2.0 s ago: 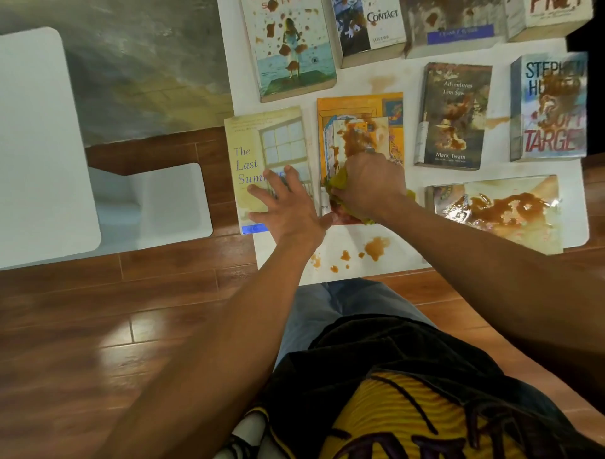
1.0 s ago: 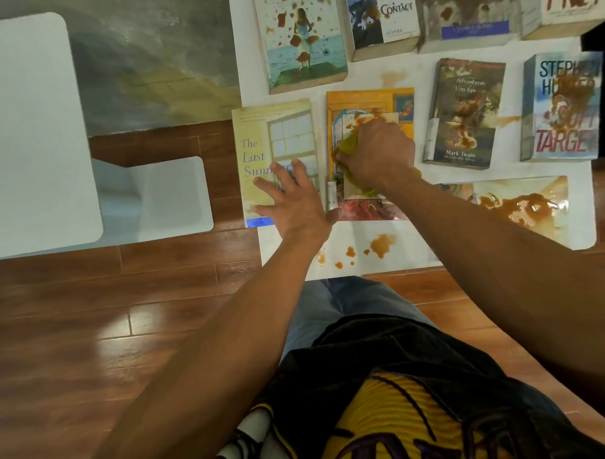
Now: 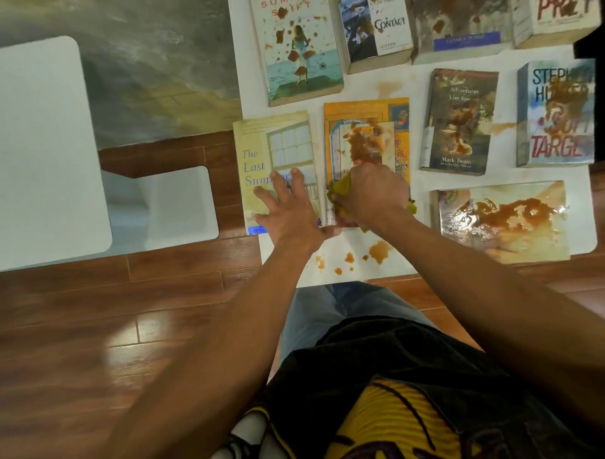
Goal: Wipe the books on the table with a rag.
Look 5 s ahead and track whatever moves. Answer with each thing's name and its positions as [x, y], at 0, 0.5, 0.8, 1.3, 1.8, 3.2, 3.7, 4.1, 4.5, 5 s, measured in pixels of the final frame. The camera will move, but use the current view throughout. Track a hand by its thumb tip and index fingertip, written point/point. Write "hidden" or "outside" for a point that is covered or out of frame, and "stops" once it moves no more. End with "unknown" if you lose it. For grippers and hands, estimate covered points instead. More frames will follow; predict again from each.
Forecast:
yellow-green rag: [354, 193] [379, 211] [386, 197] [393, 186] [401, 175] [409, 152] [411, 148] [406, 142] [409, 143] [410, 147]
left hand: [338, 229]/[292, 170] [336, 215]/[291, 168] [345, 216]/[291, 171] [350, 216]/[293, 173] stops
right hand: [337, 191]/[355, 189] [360, 206]/[387, 206] [369, 188]/[399, 186] [372, 177]/[404, 176] [377, 165]/[414, 162] [387, 143]/[423, 131] [385, 140]/[425, 118] [383, 138]/[421, 116] [383, 138]/[422, 114] [382, 146]/[418, 119]

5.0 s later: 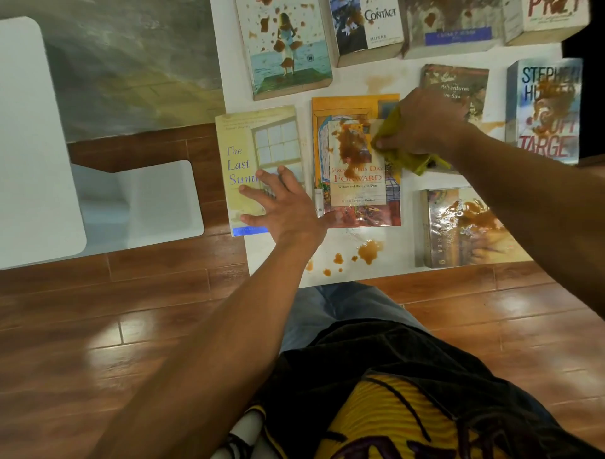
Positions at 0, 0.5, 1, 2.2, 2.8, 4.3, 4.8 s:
yellow-green rag: [400, 143] [397, 152] [395, 141] [386, 128] [398, 123] [369, 104] [357, 99]
right hand: [372, 142]/[408, 114] [370, 156]/[406, 130] [371, 133]/[410, 112] [361, 117]/[403, 99] [378, 107]/[414, 93] [344, 111]/[378, 85] [336, 107]/[365, 86]

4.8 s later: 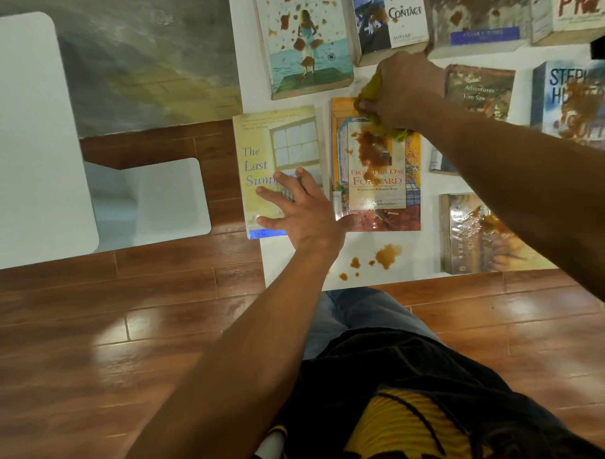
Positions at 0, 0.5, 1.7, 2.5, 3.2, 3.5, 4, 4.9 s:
yellow-green rag: [377, 100] [362, 100] [402, 134] [411, 145] [406, 170] [400, 185] [387, 185] [371, 184]
right hand: [355, 107]/[385, 86] [344, 110]/[371, 82] [376, 141]/[408, 123] [385, 149]/[417, 130] [382, 173]/[410, 153] [375, 193]/[408, 178] [363, 178]/[392, 174] [348, 179]/[376, 169]

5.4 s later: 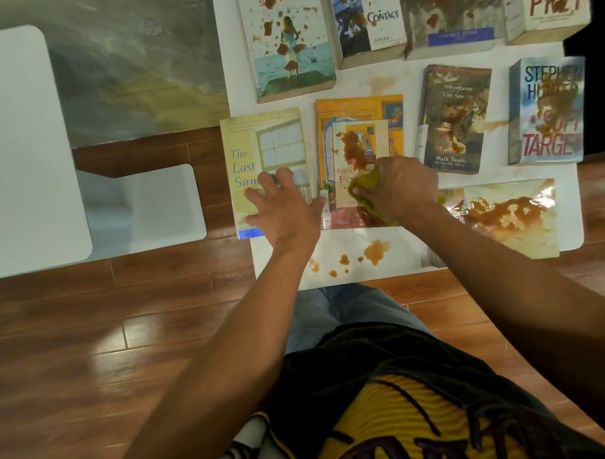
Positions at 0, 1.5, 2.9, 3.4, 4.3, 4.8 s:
yellow-green rag: [372, 193] [387, 174] [376, 161] [373, 158] [365, 162] [366, 145]
left hand: [321, 197]/[286, 181] [339, 221]/[283, 175] stops
right hand: [350, 186]/[379, 181] [361, 170]/[400, 163] [353, 159]/[394, 146] [350, 157]/[387, 144] [344, 162]/[379, 152] [344, 142]/[376, 132]

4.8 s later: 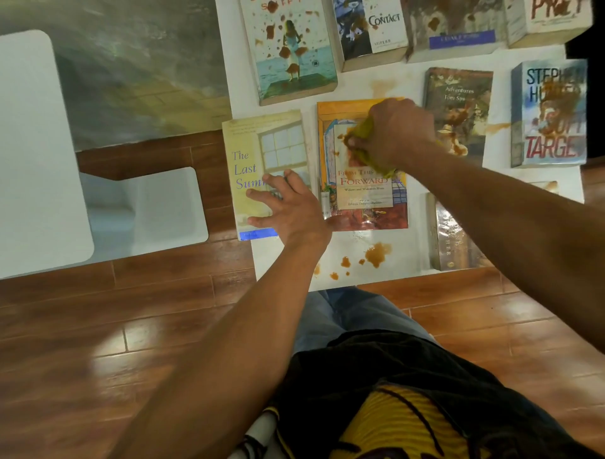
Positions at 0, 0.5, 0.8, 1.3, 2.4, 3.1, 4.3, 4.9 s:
yellow-green rag: [369, 145] [376, 131] [369, 130] [360, 128] [371, 153] [385, 116] [359, 120] [354, 173]
left hand: [339, 221]/[282, 175] [343, 218]/[283, 176] [342, 217]/[283, 174] [343, 215]/[283, 174] [345, 215]/[283, 174] [345, 216]/[282, 174] [341, 234]/[286, 169] [337, 233]/[285, 170]
right hand: [347, 142]/[379, 132] [350, 130]/[384, 117] [345, 130]/[377, 119] [336, 139]/[366, 119] [352, 177]/[374, 148] [377, 98]/[388, 92] [339, 133]/[329, 118] [336, 189]/[322, 178]

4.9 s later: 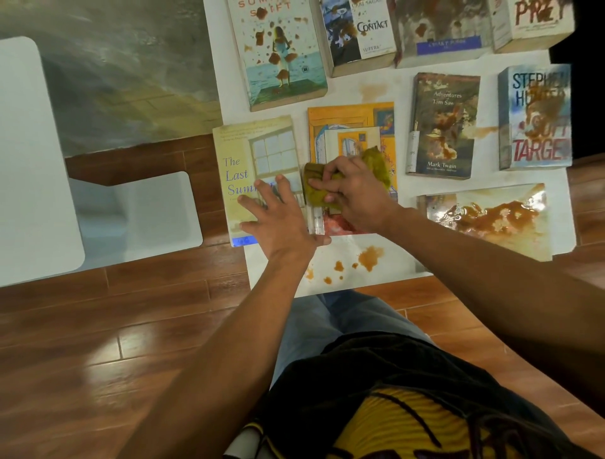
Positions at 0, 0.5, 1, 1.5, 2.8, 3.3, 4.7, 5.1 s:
yellow-green rag: [344, 178] [347, 204] [354, 220] [395, 133] [365, 118] [363, 153] [369, 158] [369, 128]
left hand: [329, 238]/[276, 176] [330, 239]/[276, 178] [325, 246]/[275, 175] [331, 225]/[275, 178] [333, 223]/[275, 176] stops
right hand: [327, 195]/[313, 183] [327, 219]/[315, 213] [338, 237]/[325, 233] [408, 105]/[401, 120] [341, 140]/[341, 109] [342, 178]/[339, 148] [348, 176]/[349, 143] [348, 148]/[352, 115]

